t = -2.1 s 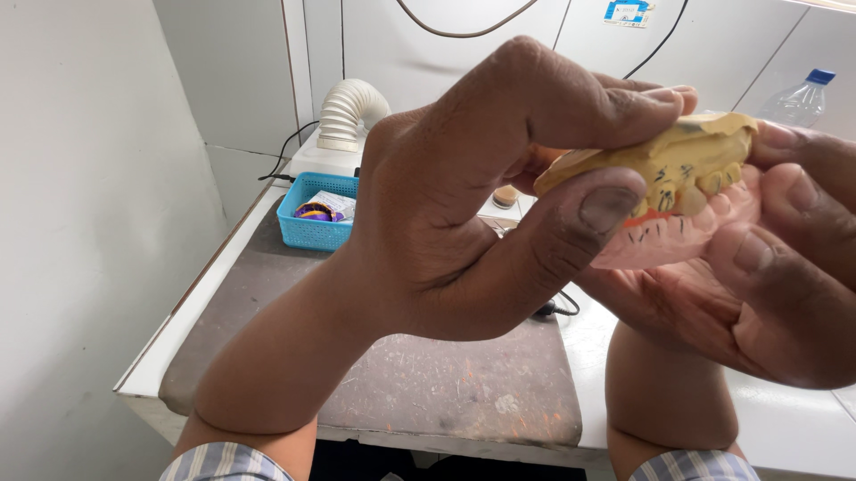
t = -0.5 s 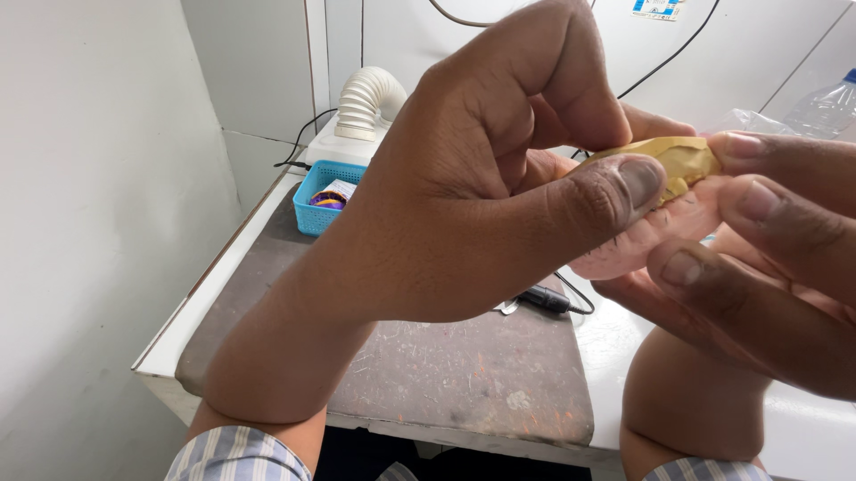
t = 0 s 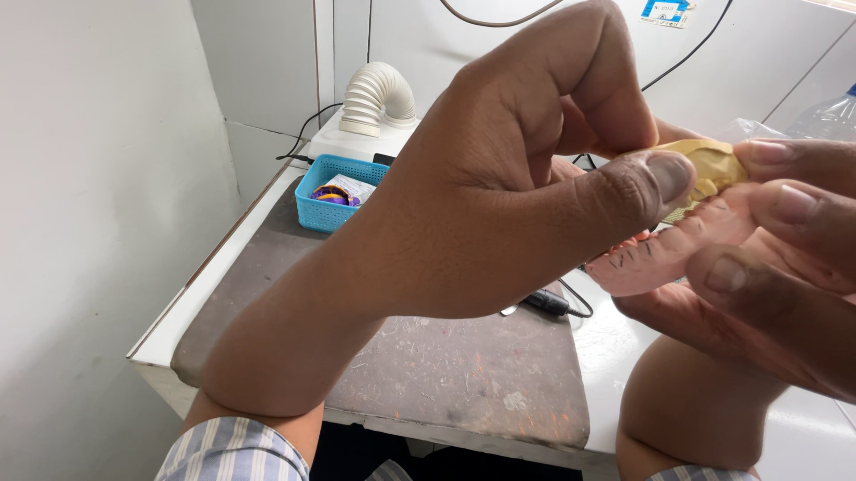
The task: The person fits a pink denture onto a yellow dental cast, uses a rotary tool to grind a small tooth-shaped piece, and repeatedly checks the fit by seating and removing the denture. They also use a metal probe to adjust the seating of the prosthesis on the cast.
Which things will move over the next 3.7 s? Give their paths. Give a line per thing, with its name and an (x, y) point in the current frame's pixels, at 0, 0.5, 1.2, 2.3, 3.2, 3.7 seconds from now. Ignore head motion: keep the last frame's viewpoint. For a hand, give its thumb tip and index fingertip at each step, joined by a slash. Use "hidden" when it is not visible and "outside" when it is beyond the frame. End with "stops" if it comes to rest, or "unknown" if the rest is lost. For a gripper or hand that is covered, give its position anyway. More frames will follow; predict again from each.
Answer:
yellow dental cast: (701, 168) (618, 139) (442, 257) (435, 281) (427, 281) (422, 280)
pink denture model: (665, 249) (727, 173) (465, 302) stops
black and silver rotary tool: (544, 302) (544, 302) (544, 302) (544, 302) (544, 302) (505, 217)
small tooth-shaped piece: hidden hidden hidden (477, 271) (467, 280) (459, 258)
left hand: (649, 181)/(598, 175) (618, 76)/(597, 109) (440, 221)/(447, 245) (434, 265)/(437, 270) (459, 282)/(459, 289) (455, 261)/(452, 264)
right hand: (733, 262)/(845, 154) (657, 218)/(700, 158) (470, 300)/(473, 260) (475, 279)/(481, 266) (475, 288)/(481, 272) (523, 290)/(527, 268)

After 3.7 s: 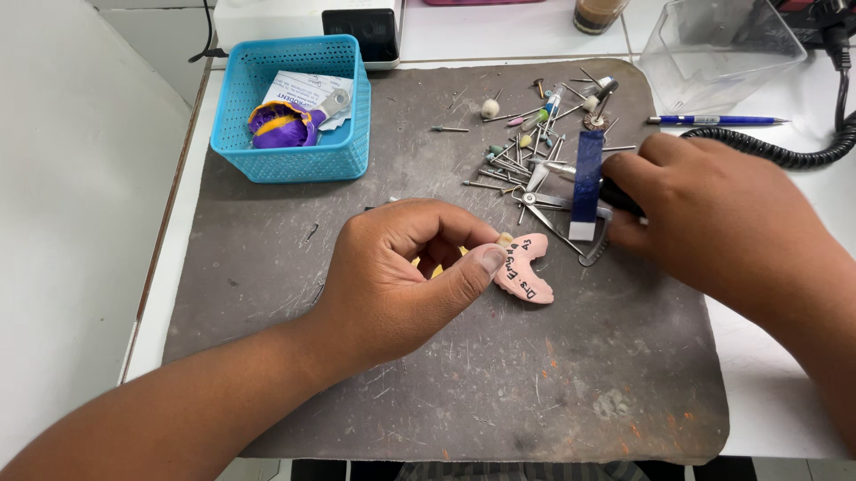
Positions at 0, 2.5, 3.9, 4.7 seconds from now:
black and silver rotary tool: (613, 191) hidden (555, 253) (554, 253)
small tooth-shaped piece: (504, 242) hidden (506, 267) (506, 266)
left hand: (498, 257)/(493, 249) (449, 160)/(423, 175) (510, 296)/(483, 291) (510, 297)/(482, 293)
right hand: (617, 222)/(624, 178) (555, 212)/(616, 215) (513, 298)/(571, 264) (508, 300)/(580, 270)

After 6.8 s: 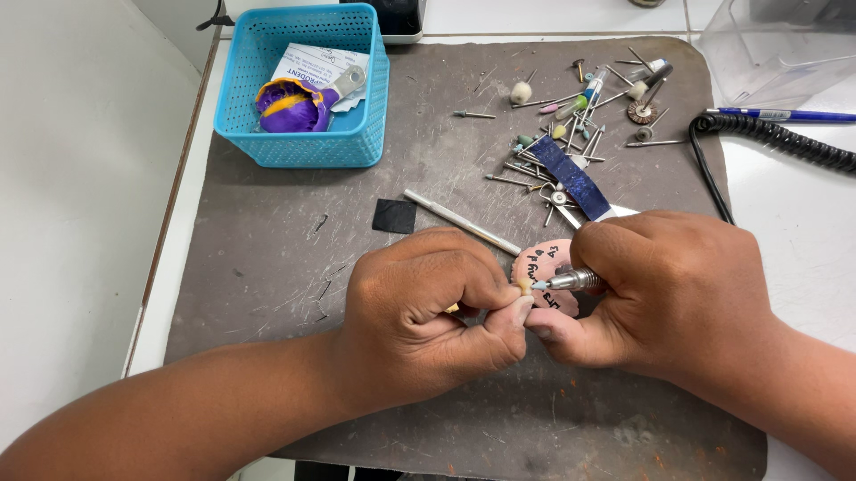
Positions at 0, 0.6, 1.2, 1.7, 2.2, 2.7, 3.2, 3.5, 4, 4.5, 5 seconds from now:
right hand: (523, 312)/(605, 286) (524, 310)/(609, 284) (520, 313)/(609, 285) (527, 313)/(604, 284) (521, 323)/(603, 286) (522, 323)/(602, 284) (523, 325)/(603, 286) (521, 332)/(604, 289) stops

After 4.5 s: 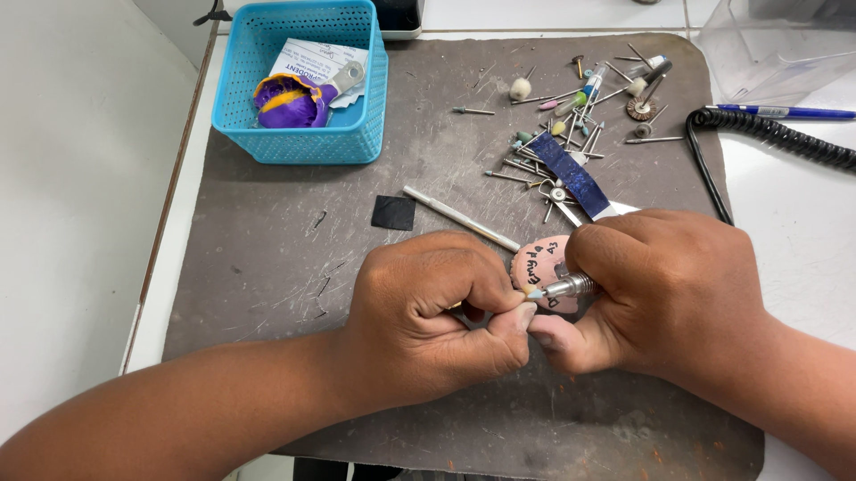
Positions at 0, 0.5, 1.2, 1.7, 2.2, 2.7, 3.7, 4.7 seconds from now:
yellow dental cast: (448, 300) (448, 300) (448, 300) (448, 300) (448, 300) (448, 300) hidden (479, 234)
black and silver rotary tool: (576, 286) (578, 286) (578, 286) (576, 289) (638, 203) (585, 204) (605, 212) (605, 212)
small tooth-shaped piece: (527, 291) (527, 293) (528, 294) (528, 293) (527, 274) (538, 273) (552, 280) (603, 211)
left hand: (527, 327)/(502, 319) (528, 330)/(497, 326) (529, 327)/(497, 323) (528, 329)/(496, 325) (515, 301)/(506, 302) (520, 304)/(519, 284) (532, 304)/(528, 282) (483, 289)/(466, 200)
right hand: (520, 326)/(602, 284) (520, 331)/(608, 287) (517, 329)/(602, 281) (517, 335)/(610, 287) (617, 219)/(644, 215) (580, 214)/(583, 182) (557, 313)/(560, 282) (614, 218)/(607, 202)

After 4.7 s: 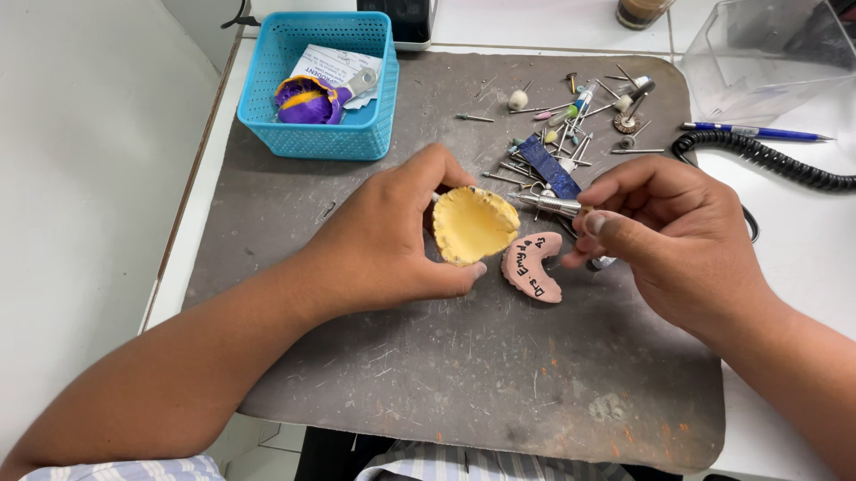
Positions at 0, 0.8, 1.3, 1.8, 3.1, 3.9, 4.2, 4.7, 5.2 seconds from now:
yellow dental cast: (473, 224) (504, 251) (506, 263) (506, 267) (502, 275) (508, 280) (515, 281) (523, 266) (520, 294)
small tooth-shaped piece: (586, 211) (590, 255) (586, 277) (586, 280) (556, 267) (550, 262) (558, 265) (556, 264) (527, 312)
left hand: (475, 275)/(463, 195) (489, 301)/(532, 205) (492, 308)/(533, 225) (493, 314)/(535, 227) (511, 329)/(530, 233) (515, 330)/(532, 235) (516, 339)/(519, 235) (521, 310)/(537, 224) (518, 331)/(539, 273)
right hand: (595, 217)/(589, 203) (592, 269)/(594, 244) (589, 294)/(592, 270) (589, 295)/(594, 273) (558, 284)/(561, 258) (562, 279)/(561, 259) (571, 278)/(558, 246) (566, 296)/(578, 255) (555, 337)/(575, 308)

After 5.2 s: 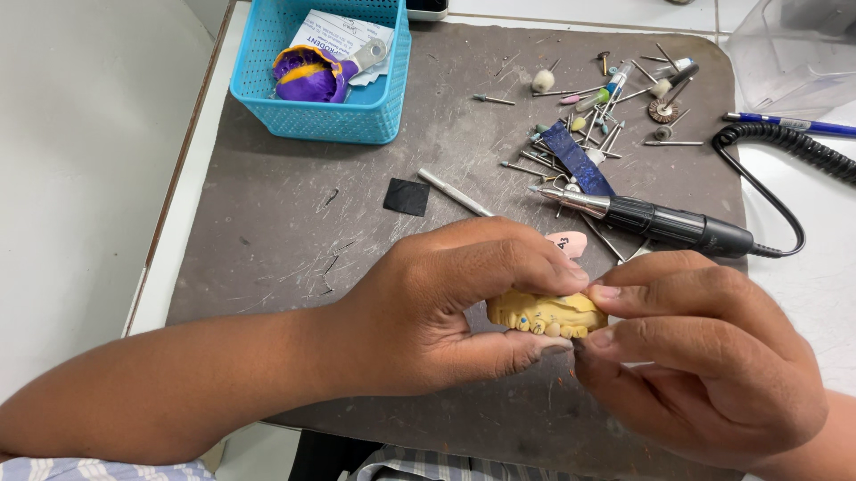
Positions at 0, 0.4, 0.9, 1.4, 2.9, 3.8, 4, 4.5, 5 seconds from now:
yellow dental cast: (548, 313) (544, 286) (520, 224) (530, 237) (554, 261) (529, 324) (529, 325) (526, 312) (521, 309)
pink denture model: (566, 244) (557, 265) (550, 283) (610, 273) (568, 306) (526, 372) (524, 372) (521, 354) (516, 351)
small tooth-shaped piece: (552, 329) (549, 245) (530, 186) (551, 205) hidden hidden hidden hidden hidden
left hand: (542, 352)/(571, 289) (516, 216)/(585, 241) (470, 164)/(558, 170) (492, 210)/(567, 174) (516, 316)/(568, 216) (550, 395)/(568, 293) (551, 396)/(571, 297) (538, 366)/(543, 269) (539, 360)/(532, 269)
right hand: (579, 354)/(608, 327) (603, 280)/(612, 244) (557, 327)/(560, 248) (574, 330)/(658, 217) (543, 329)/(595, 261) (550, 356)/(575, 330) (547, 363)/(576, 331) (530, 334)/(568, 313) (532, 325)/(559, 307)

